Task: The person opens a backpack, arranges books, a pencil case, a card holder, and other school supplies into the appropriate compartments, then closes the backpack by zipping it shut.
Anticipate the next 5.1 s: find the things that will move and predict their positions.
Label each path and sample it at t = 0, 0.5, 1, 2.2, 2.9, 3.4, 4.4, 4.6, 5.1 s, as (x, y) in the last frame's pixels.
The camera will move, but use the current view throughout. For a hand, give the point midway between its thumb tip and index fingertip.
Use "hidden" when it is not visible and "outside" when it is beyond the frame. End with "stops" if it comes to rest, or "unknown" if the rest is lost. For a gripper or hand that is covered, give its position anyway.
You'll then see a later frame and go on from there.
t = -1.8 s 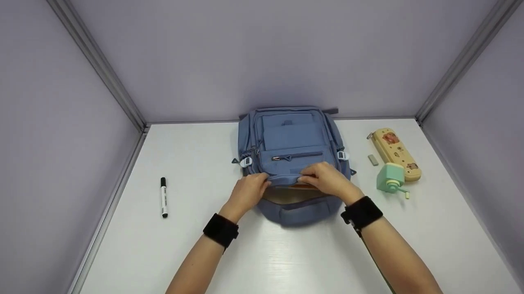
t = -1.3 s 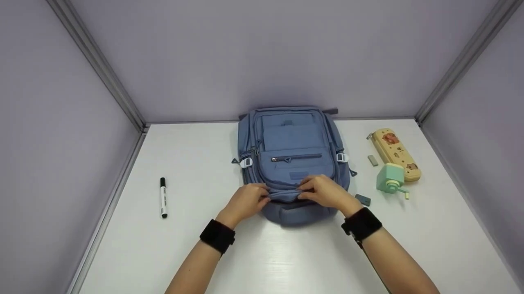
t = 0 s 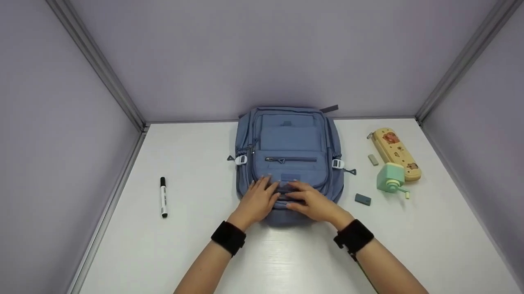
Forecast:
right hand: (287, 197) (353, 161) (348, 168) (347, 179) (351, 194) (348, 203) (326, 213) (319, 214) (307, 215)

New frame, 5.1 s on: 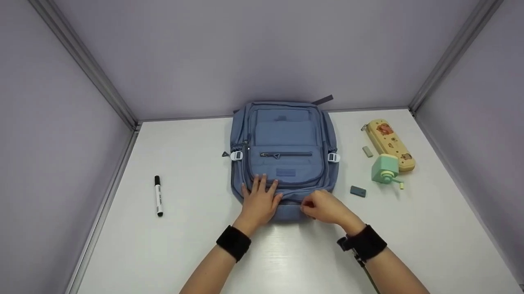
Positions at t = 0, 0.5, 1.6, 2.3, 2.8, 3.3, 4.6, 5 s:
left hand: (281, 185) (302, 203) (295, 204) (273, 203) (265, 203) (252, 200) (246, 198) (240, 191)
right hand: (303, 209) (308, 206) (314, 193) (313, 193) (315, 194) (316, 194) (269, 194) (270, 194)

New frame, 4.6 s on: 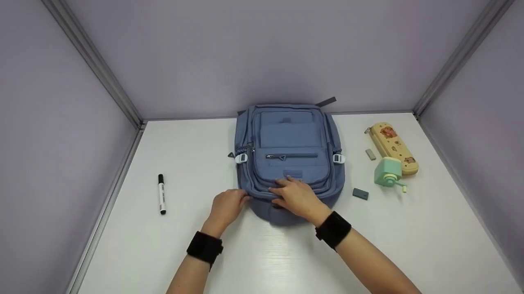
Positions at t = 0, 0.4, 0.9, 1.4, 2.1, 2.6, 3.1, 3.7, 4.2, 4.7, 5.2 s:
left hand: (249, 198) (243, 191) (234, 179) (234, 172) (233, 163) (234, 161) (234, 162) (246, 150) (245, 155) (248, 152) (245, 149)
right hand: (271, 194) (273, 194) (273, 194) (273, 196) (275, 198) (275, 199) (279, 197) (301, 177) (301, 182) (301, 183) (299, 186)

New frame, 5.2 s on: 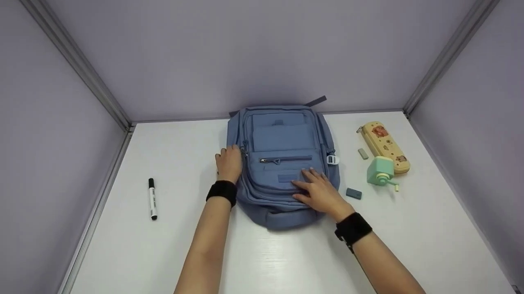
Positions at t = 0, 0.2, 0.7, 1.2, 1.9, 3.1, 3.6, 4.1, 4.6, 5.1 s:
left hand: (238, 151) (237, 152) (235, 161) (235, 165) (240, 178) (264, 206) (271, 191) (272, 185) (265, 185) (265, 196)
right hand: (293, 188) (291, 190) (286, 196) (285, 192) (285, 186) (285, 186) (280, 189) (269, 193) (273, 193) (279, 197)

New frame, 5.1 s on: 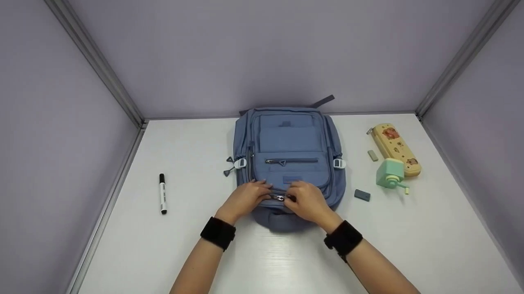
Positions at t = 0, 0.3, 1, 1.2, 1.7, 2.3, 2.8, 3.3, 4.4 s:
left hand: (272, 194) (272, 188) (272, 187) (272, 187) (271, 187) (271, 187) (275, 192) (288, 197) (286, 190)
right hand: (287, 196) (294, 196) (306, 195) (312, 195) (329, 195) (339, 190) (337, 191) (331, 197) (340, 166)

